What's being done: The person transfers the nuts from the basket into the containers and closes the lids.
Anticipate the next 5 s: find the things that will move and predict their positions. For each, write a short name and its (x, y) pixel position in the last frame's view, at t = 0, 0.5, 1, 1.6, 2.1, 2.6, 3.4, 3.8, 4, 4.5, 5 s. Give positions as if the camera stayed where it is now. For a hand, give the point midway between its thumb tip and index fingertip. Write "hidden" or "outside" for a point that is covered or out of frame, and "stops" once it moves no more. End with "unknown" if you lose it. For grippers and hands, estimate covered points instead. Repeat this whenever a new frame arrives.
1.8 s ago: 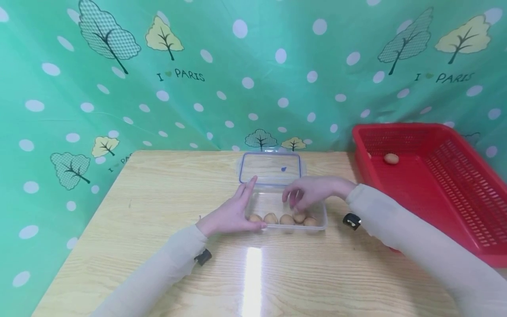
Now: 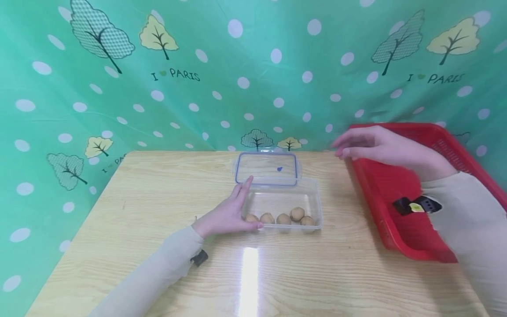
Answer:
brown walnut: (385, 158) (385, 158) (385, 158) (385, 158) (381, 158) (373, 161) (374, 159) (376, 152) (375, 149) (377, 142) (371, 140)
right hand: (337, 151) (361, 145) (378, 146) unknown

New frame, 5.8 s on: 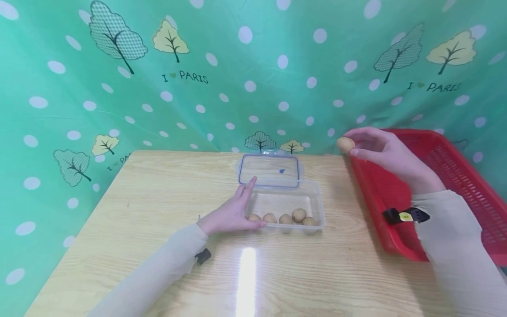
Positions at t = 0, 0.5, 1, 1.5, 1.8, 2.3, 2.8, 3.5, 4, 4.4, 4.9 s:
brown walnut: (345, 144) (324, 158) (306, 176) (285, 198) (281, 204) (277, 210) (284, 207) stops
right hand: (347, 144) (325, 158) (307, 175) (285, 200) (279, 205) (274, 211) (278, 199) (287, 190) (312, 173) (335, 161) (348, 155)

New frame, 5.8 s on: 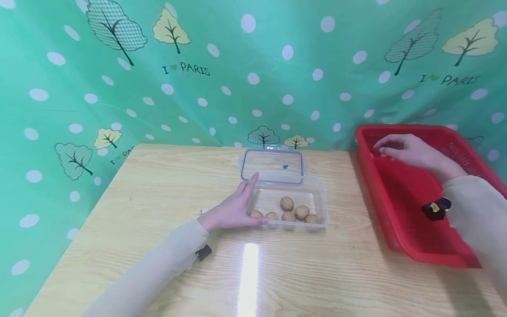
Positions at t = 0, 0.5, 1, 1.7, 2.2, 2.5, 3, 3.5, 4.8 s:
brown walnut: (372, 155) (372, 155) (372, 155) (373, 158) (376, 158) (376, 152) (377, 140) (375, 135) (338, 147)
right hand: (378, 152) (377, 151) (370, 153) (368, 160) (372, 158) (373, 150) (377, 138) (376, 132) (335, 146)

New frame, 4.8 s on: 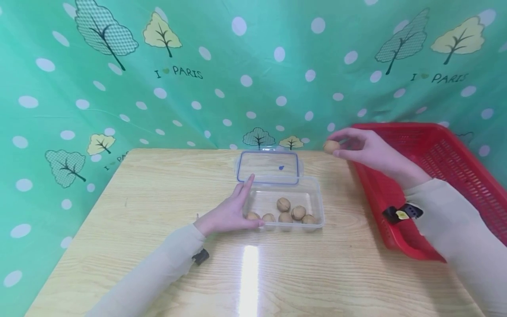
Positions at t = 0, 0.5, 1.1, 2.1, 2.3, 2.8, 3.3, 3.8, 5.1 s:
brown walnut: (332, 147) (312, 160) (289, 178) (271, 208) (269, 208) (258, 209) stops
clear plastic container: (284, 205) (284, 205) (284, 205) (284, 205) (283, 205) (275, 205) stops
left hand: (255, 199) (255, 199) (255, 199) (256, 199) (254, 198) (246, 199) (242, 194) (235, 172) (232, 156)
right hand: (329, 146) (309, 160) (286, 180) (267, 211) (267, 207) (280, 178) (292, 171) (302, 165) (311, 157)

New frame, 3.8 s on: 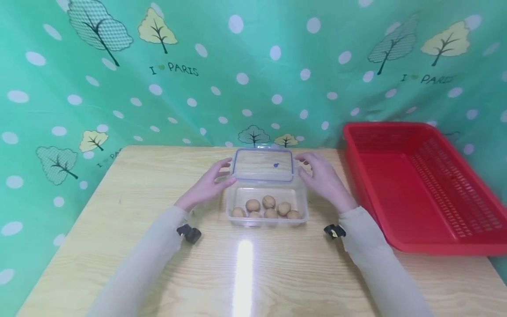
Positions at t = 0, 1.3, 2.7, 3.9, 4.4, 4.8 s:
clear lid with blue rim: (263, 165) (270, 159) (270, 150) (271, 154) (268, 161) (268, 173)
left hand: (230, 169) (227, 153) (225, 154) (224, 154) (224, 159) (224, 168)
right hand: (296, 162) (305, 154) (311, 152) (314, 156) (310, 159) (309, 172)

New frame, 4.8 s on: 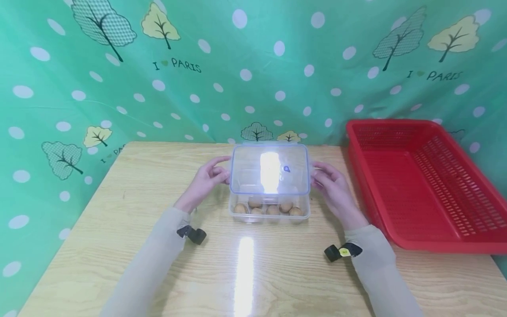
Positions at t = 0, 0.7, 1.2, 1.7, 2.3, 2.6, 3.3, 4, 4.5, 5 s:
clear lid with blue rim: (270, 170) (269, 185) (270, 193) (270, 196) (278, 187) (278, 187) (279, 188) (274, 189) (268, 188) (268, 186)
left hand: (226, 165) (226, 180) (225, 189) (226, 192) (238, 181) (238, 180) (238, 185) (235, 189) (230, 185) (230, 176)
right hand: (312, 169) (308, 181) (309, 187) (308, 190) (317, 184) (316, 184) (317, 189) (307, 188) (299, 187) (300, 186)

